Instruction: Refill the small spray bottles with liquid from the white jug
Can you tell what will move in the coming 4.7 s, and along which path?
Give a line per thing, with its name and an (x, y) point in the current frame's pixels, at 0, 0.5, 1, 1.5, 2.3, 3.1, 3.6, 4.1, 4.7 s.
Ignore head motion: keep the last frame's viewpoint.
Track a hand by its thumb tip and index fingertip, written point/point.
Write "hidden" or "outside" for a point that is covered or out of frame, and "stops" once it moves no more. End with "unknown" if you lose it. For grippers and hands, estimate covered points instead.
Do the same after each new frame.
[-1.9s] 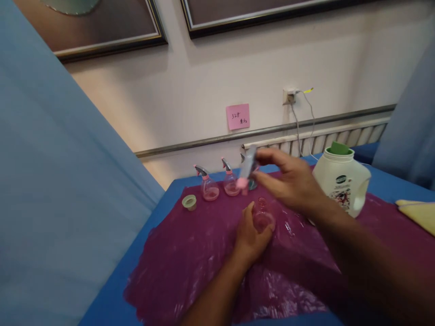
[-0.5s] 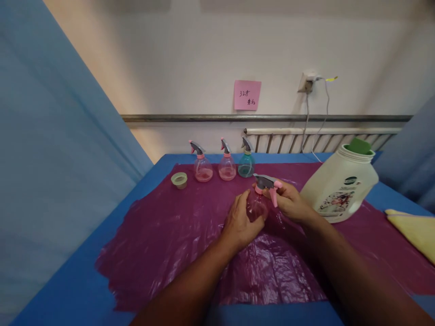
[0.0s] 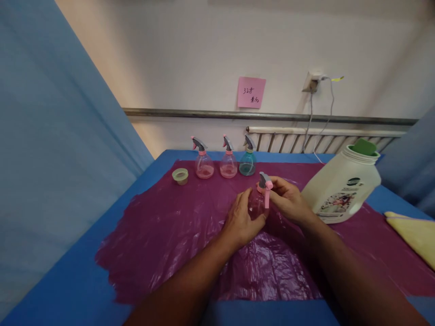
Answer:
grey and pink spray head: (265, 184) (260, 180) (262, 180) (265, 177) stops

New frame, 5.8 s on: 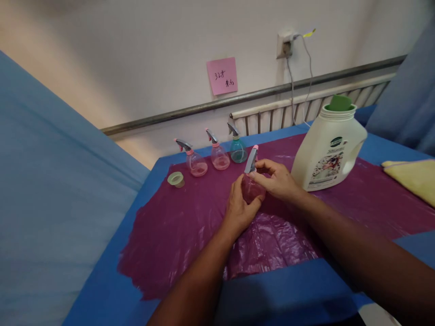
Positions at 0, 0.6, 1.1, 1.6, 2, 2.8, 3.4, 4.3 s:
left hand: (260, 197)/(246, 175) (262, 198)/(246, 175) (260, 197)/(245, 175) (259, 199)/(241, 176) (235, 188)/(223, 169) (238, 196)/(220, 169) (243, 196)/(238, 177) (244, 199)/(237, 181)
right hand: (250, 175)/(251, 171) (251, 176)/(248, 172) (249, 175)/(252, 171) (251, 182)/(252, 171) (262, 177)/(261, 179) (264, 189)/(267, 160) (265, 185)/(259, 169) (260, 187)/(260, 190)

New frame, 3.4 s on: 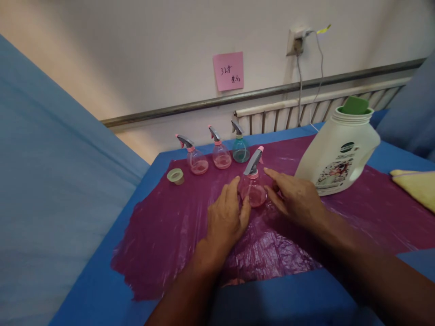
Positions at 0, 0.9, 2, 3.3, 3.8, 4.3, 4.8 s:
grey and pink spray head: (254, 162) (254, 162) (254, 162) (251, 166) (250, 170) (252, 172) (259, 175)
left hand: (244, 198)/(239, 178) (245, 201)/(238, 182) (257, 204)/(243, 182) (262, 203)/(246, 180) (262, 204)/(246, 180) (262, 203)/(250, 178) (262, 204)/(247, 180)
right hand: (268, 188)/(262, 171) (261, 190)/(262, 192) (259, 196)/(254, 181) (252, 180)/(258, 173) (254, 182)/(261, 160) (253, 183)/(263, 157) (256, 185)/(258, 162)

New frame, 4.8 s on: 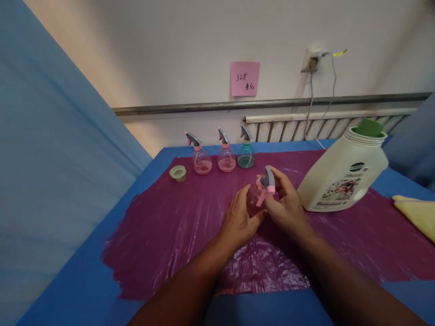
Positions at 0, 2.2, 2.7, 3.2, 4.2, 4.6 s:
clear pink spray bottle body: (256, 201) hidden (269, 196) (264, 198) (256, 200) (259, 201)
grey and pink spray head: (267, 182) (196, 225) (185, 227) (183, 220) stops
right hand: (261, 192)/(266, 169) (202, 214)/(193, 215) (189, 218)/(180, 220) (267, 195)/(259, 182) (379, 170)/(377, 161) (367, 172)/(379, 161)

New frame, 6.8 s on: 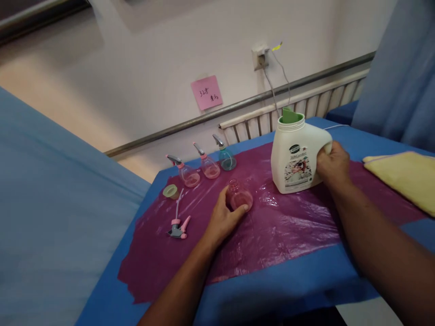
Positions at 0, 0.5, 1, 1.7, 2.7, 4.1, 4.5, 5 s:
clear pink spray bottle body: (240, 198) (236, 200) (214, 201) (200, 184) (197, 192) stops
white jug with green spout: (298, 156) (287, 164) (277, 167) (268, 169) (262, 174) (262, 175) (261, 176) (259, 177)
left hand: (247, 206)/(230, 185) (244, 205)/(228, 187) (220, 207)/(205, 187) (205, 197)/(194, 171) (198, 208)/(197, 182) (192, 206)/(197, 179) stops
right hand: (313, 145)/(315, 151) (307, 149)/(306, 144) (292, 146)/(289, 141) (279, 149)/(277, 148) (270, 153)/(271, 151) (269, 153)/(269, 150) (267, 154)/(267, 151) (265, 156)/(266, 153)

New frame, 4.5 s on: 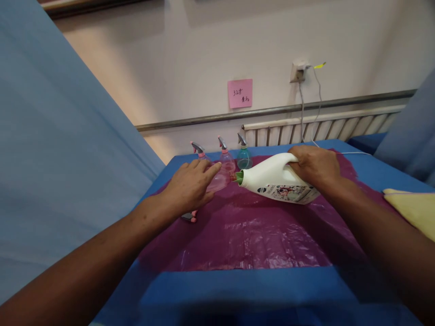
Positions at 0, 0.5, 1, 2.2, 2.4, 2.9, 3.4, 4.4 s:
clear pink spray bottle body: (219, 179) (219, 181) (219, 184) (221, 184) (221, 184) (224, 179) (229, 177) (232, 174)
left hand: (210, 190)/(220, 167) (209, 192)/(221, 168) (207, 196)/(220, 174) (206, 191)/(223, 171) (207, 189)/(224, 171) (208, 185)/(229, 168) (214, 179)/(234, 166) (216, 178)/(237, 165)
right hand: (291, 160)/(290, 157) (288, 161)/(288, 159) (284, 163)/(284, 161) (281, 162)/(280, 160) (281, 162)/(280, 160) (282, 161)/(281, 159) stops

